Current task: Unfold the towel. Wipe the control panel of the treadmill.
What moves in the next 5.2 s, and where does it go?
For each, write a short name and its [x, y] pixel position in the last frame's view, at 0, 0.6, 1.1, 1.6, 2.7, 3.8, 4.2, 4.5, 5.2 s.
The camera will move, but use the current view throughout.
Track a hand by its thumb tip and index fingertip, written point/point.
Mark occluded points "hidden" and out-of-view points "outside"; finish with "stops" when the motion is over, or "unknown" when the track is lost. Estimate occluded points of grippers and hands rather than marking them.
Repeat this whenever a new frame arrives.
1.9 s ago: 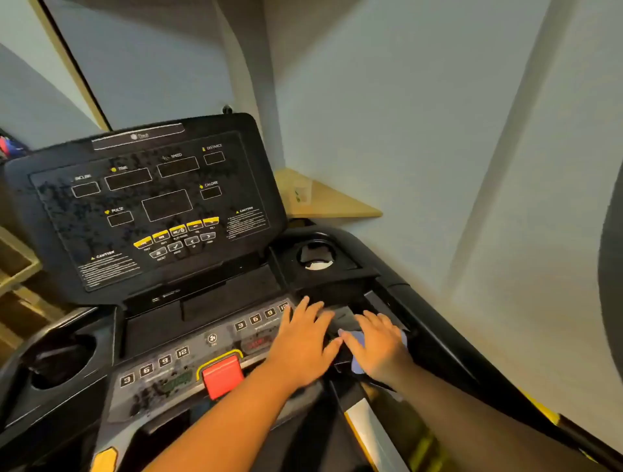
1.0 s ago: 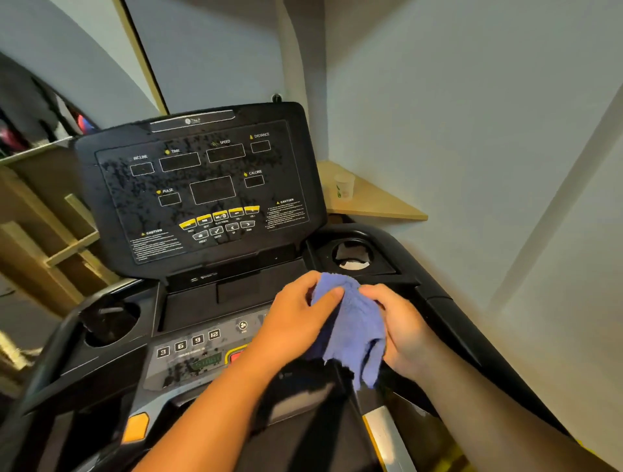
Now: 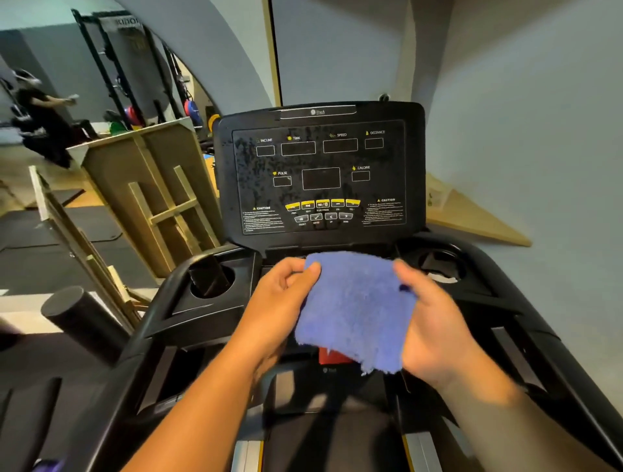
blue towel: [355, 309] [335, 332] [319, 296] [290, 325] [287, 335] [298, 331] [274, 336] [298, 314] [290, 329]
left hand: [316, 265]/[323, 274] [282, 298]/[294, 308] [210, 352]/[216, 359] [206, 356]/[219, 361] [208, 357]/[218, 370] [207, 357]/[214, 375] stops
right hand: [385, 263]/[336, 262] [341, 314]/[320, 319] [299, 322]/[308, 283] [281, 366]/[278, 321] [276, 378]/[273, 333] [293, 372]/[284, 328] [269, 377]/[261, 338] [270, 352]/[283, 309] [282, 373]/[275, 330]

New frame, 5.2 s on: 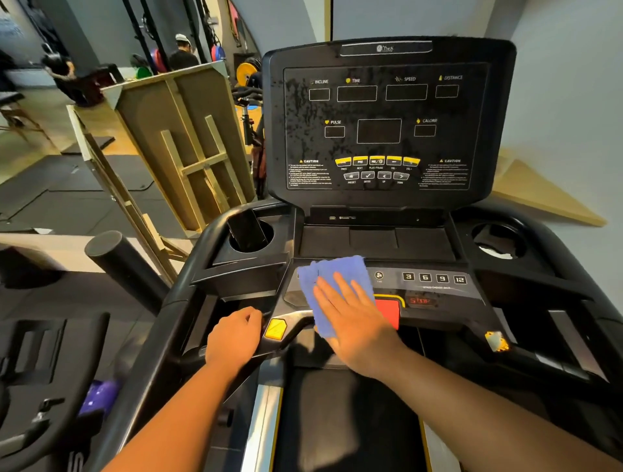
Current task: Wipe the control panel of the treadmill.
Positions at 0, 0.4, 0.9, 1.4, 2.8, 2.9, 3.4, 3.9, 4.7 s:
blue towel: [336, 290] [369, 279] [394, 280] [414, 281] [468, 293] [452, 284] [477, 315] [366, 280] [414, 287]
right hand: [325, 332]/[320, 290] [343, 313]/[351, 278] [364, 310]/[372, 278] [380, 309]/[393, 276] [437, 311]/[456, 286] [411, 303]/[432, 276] [437, 330]/[465, 310] [327, 307]/[347, 270] [396, 316]/[398, 283]

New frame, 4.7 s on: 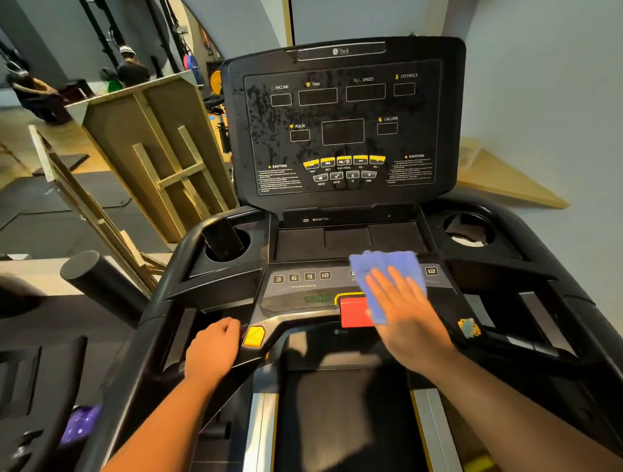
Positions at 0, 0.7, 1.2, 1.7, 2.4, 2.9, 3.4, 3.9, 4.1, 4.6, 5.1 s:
blue towel: [387, 282] [302, 283] [312, 297] [431, 279] [277, 294] [366, 284] [418, 278] [290, 294] [330, 292] [429, 278] [299, 286]
right hand: [372, 312]/[372, 279] [271, 318]/[283, 274] [316, 336]/[298, 303] [404, 307]/[417, 277] [267, 341]/[252, 302] [362, 317]/[349, 286] [378, 305]/[398, 275] [290, 336]/[271, 300] [335, 329]/[313, 300] [392, 313]/[412, 277] [278, 347]/[280, 298]

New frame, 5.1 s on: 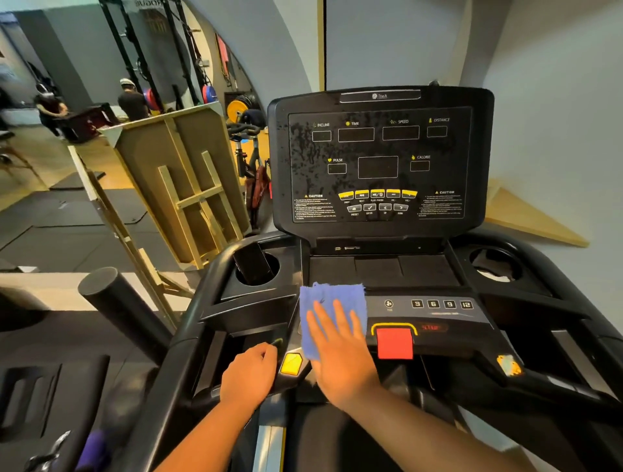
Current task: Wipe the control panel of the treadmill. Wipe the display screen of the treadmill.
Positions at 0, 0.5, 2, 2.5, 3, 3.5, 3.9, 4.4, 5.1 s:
blue towel: [333, 313] [321, 309] [309, 132] [294, 130] [320, 161] [323, 178] [364, 167] [403, 107] [353, 102]
left hand: [266, 345]/[272, 365] [275, 285]/[281, 283] [286, 257]/[292, 262] [286, 257]/[292, 263] [288, 258]/[293, 266] stops
right hand: [311, 375]/[314, 324] [318, 318]/[312, 333] [308, 169]/[296, 135] [292, 166]/[280, 133] [322, 193]/[306, 165] [323, 209]/[307, 181] [346, 200]/[343, 164] [372, 132]/[387, 103] [330, 132]/[338, 98]

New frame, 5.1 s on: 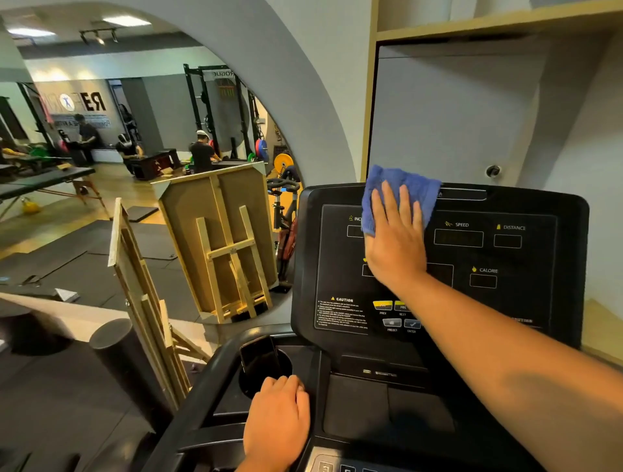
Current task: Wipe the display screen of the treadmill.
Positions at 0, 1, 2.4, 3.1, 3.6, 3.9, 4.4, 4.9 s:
blue towel: [399, 199] [371, 299] [344, 315] [322, 295] [411, 297] [500, 253] [514, 229] [480, 223]
left hand: [301, 386]/[307, 391] [300, 383]/[306, 397] [301, 385]/[301, 403] [300, 385]/[303, 401] [301, 381]/[306, 399] [299, 382]/[304, 398] [300, 382]/[305, 395] [301, 378]/[306, 392]
right hand: [368, 228]/[381, 192] [367, 345]/[350, 304] [344, 361]/[329, 327] [320, 335]/[306, 301] [391, 336]/[383, 293] [461, 279]/[470, 243] [473, 253]/[481, 221] [449, 256]/[452, 218]

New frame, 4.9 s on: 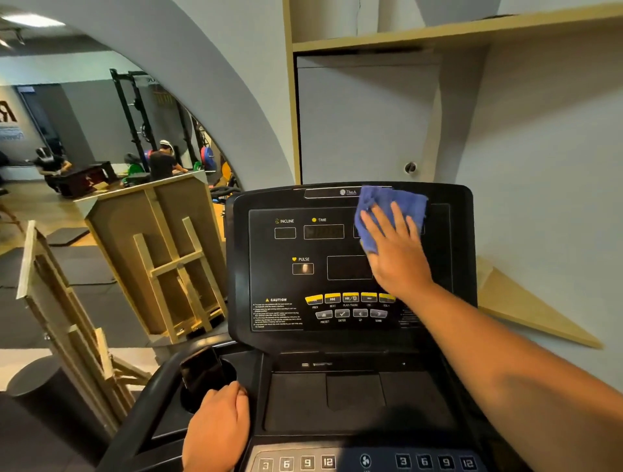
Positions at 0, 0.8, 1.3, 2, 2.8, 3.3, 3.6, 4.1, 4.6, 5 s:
blue towel: [390, 216] [455, 253] [392, 312] [315, 328] [254, 292] [244, 277] [317, 211] [435, 212] [441, 284] [376, 329]
right hand: [368, 248]/[367, 213] [423, 276]/[436, 247] [378, 351]/[371, 309] [318, 369]/[302, 341] [262, 332]/[240, 305] [249, 316]/[227, 290] [300, 247]/[294, 209] [407, 237]/[412, 205] [411, 314]/[419, 274] [348, 367]/[350, 324]

